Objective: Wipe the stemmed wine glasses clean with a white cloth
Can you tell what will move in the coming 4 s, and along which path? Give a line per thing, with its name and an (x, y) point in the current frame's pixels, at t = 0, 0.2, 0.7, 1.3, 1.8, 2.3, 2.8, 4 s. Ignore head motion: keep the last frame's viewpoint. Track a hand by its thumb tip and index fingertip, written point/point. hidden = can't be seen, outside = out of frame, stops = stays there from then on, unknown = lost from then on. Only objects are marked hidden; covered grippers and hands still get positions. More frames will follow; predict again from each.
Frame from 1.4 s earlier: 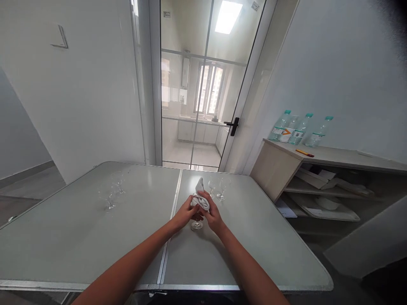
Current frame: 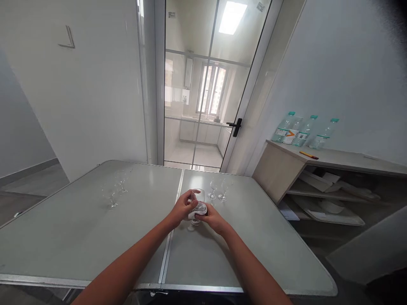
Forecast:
white cloth: (198, 210) (200, 208) (199, 211) (198, 209) (202, 203) (209, 204) (209, 206) (201, 210)
clear stemmed wine glass: (195, 208) (196, 205) (196, 205) (194, 203) (194, 198) (204, 211) (204, 210) (196, 202)
left hand: (199, 201)/(201, 194) (201, 204)/(201, 193) (198, 201)/(200, 194) (195, 198)/(198, 192) (196, 203)/(194, 187) (204, 219)/(207, 199) (204, 219)/(208, 200) (197, 200)/(196, 190)
right hand: (194, 216)/(192, 209) (195, 211)/(194, 204) (195, 218)/(194, 211) (195, 213)/(193, 208) (207, 196)/(202, 197) (202, 205)/(205, 202) (202, 206)/(204, 202) (197, 214)/(196, 210)

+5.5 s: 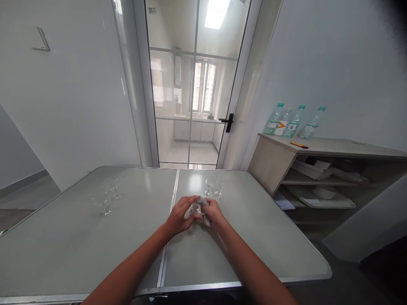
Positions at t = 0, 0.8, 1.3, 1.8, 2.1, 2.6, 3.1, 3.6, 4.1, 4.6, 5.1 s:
white cloth: (202, 208) (201, 202) (190, 219) (192, 224) (203, 220) (229, 208) (230, 203) (232, 200) (205, 201) (194, 200) (196, 209)
clear stemmed wine glass: (196, 209) (188, 197) (188, 200) (197, 204) (207, 207) (236, 194) (232, 191) (231, 187) stops
clear stemmed wine glass: (103, 205) (103, 205) (103, 205) (103, 205) (103, 205) (103, 205) (103, 205) (97, 209) (155, 195) (182, 205) (188, 215)
left hand: (200, 216)/(200, 198) (190, 196)/(186, 188) (192, 199)/(186, 190) (197, 205)/(193, 193) (197, 204)/(192, 193) (190, 196)/(188, 194) (138, 203)/(138, 200) (115, 200)/(95, 198) (164, 197)/(158, 182) (188, 208)/(186, 194) (196, 213)/(194, 219)
right hand: (196, 207)/(198, 206) (203, 208)/(199, 202) (197, 225)/(184, 213) (196, 225)/(193, 217) (208, 222)/(207, 220) (231, 209)/(231, 203) (234, 206)/(229, 199) (231, 202)/(233, 200) (210, 194)/(213, 192) (194, 209)/(197, 196) (200, 206)/(193, 195)

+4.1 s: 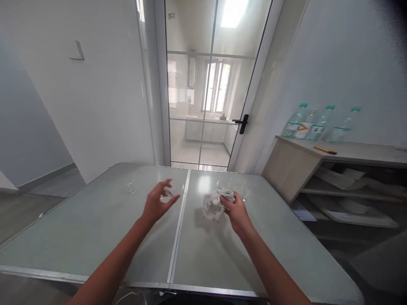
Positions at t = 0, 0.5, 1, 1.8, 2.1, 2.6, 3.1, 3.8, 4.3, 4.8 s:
white cloth: (216, 204) (205, 202) (207, 211) (206, 212) (209, 206) (212, 208) (212, 211) (213, 210) (211, 213) (213, 209)
clear stemmed wine glass: (168, 194) (193, 205) (199, 216) (197, 217) (202, 208) (203, 213) (203, 216) (205, 216) (205, 215) (205, 213)
left hand: (176, 197)/(170, 182) (199, 210)/(197, 196) (207, 215)/(204, 221) (201, 211)/(203, 221) (202, 216)/(203, 200) (205, 212)/(206, 217) (204, 209)/(206, 222) (205, 211)/(208, 221) (202, 220)/(206, 206) (209, 220)/(206, 209)
right hand: (221, 197)/(224, 195) (205, 211)/(208, 198) (211, 208)/(205, 197) (212, 210)/(213, 209) (213, 199)/(214, 202) stops

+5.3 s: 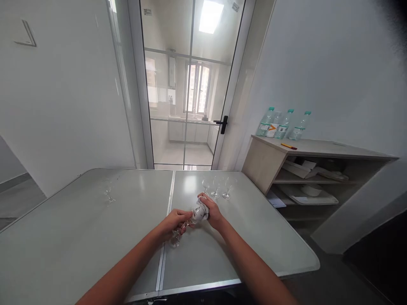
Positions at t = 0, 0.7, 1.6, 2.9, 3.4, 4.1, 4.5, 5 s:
white cloth: (200, 212) (200, 210) (197, 210) (199, 205) (201, 193) (194, 198) (198, 207) (193, 203)
clear stemmed wine glass: (193, 219) (193, 216) (192, 213) (191, 211) (190, 213) (187, 202) (192, 210) (188, 201)
left hand: (193, 212)/(195, 223) (195, 215)/(192, 214) (193, 219)/(192, 207) (193, 212)/(190, 208) (187, 216)/(187, 210) (187, 207)/(181, 211) (186, 221)/(189, 223) (189, 208)/(184, 213)
right hand: (200, 198)/(200, 200) (202, 197)/(202, 200) (199, 196)/(201, 200) (200, 200)/(200, 198) (201, 202)/(200, 196) (192, 208)/(189, 192) (197, 200)/(193, 206) (199, 198)/(189, 200)

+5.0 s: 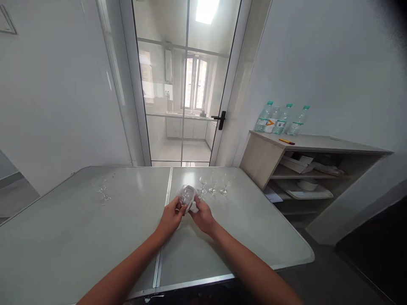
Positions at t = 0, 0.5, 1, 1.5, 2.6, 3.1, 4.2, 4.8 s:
white cloth: (190, 200) (189, 202) (190, 201) (188, 204) (194, 199) (197, 201) (200, 212) (207, 208)
clear stemmed wine glass: (186, 198) (186, 204) (185, 204) (182, 203) (183, 202) (188, 208) (208, 195) (226, 197)
left hand: (187, 205)/(181, 210) (181, 215)/(186, 210) (184, 206)/(185, 204) (181, 199)/(176, 192) (184, 209)/(175, 193) (191, 215)/(187, 197) (176, 195)/(170, 186) unknown
right hand: (196, 195)/(186, 197) (186, 205)/(185, 199) (187, 207)/(187, 203) (181, 210)/(182, 206) (195, 194)/(192, 196) (189, 206)/(190, 204) (203, 219)/(203, 207) (212, 208)/(211, 203)

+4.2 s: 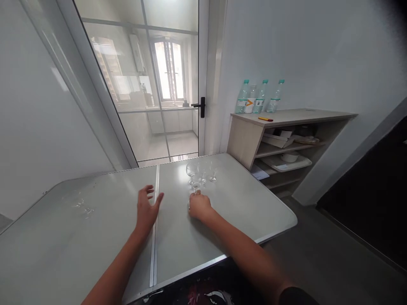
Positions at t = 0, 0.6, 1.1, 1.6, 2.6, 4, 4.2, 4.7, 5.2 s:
white cloth: (190, 204) (196, 199) (176, 207) (173, 204) (176, 203) (182, 203) (181, 202) (184, 201) (183, 198)
clear stemmed wine glass: (196, 186) (213, 184) stops
clear stemmed wine glass: (83, 206) (83, 206) (79, 212) (90, 202) (172, 206) (176, 214) (174, 214) (177, 212) (177, 205)
right hand: (193, 210)/(193, 198) (201, 198)/(199, 194) (176, 209)/(178, 210) (181, 206)/(175, 198) (180, 199)/(177, 183) (180, 197)/(178, 191) (180, 197)/(178, 192) (181, 194)/(179, 190) (181, 194)/(180, 191)

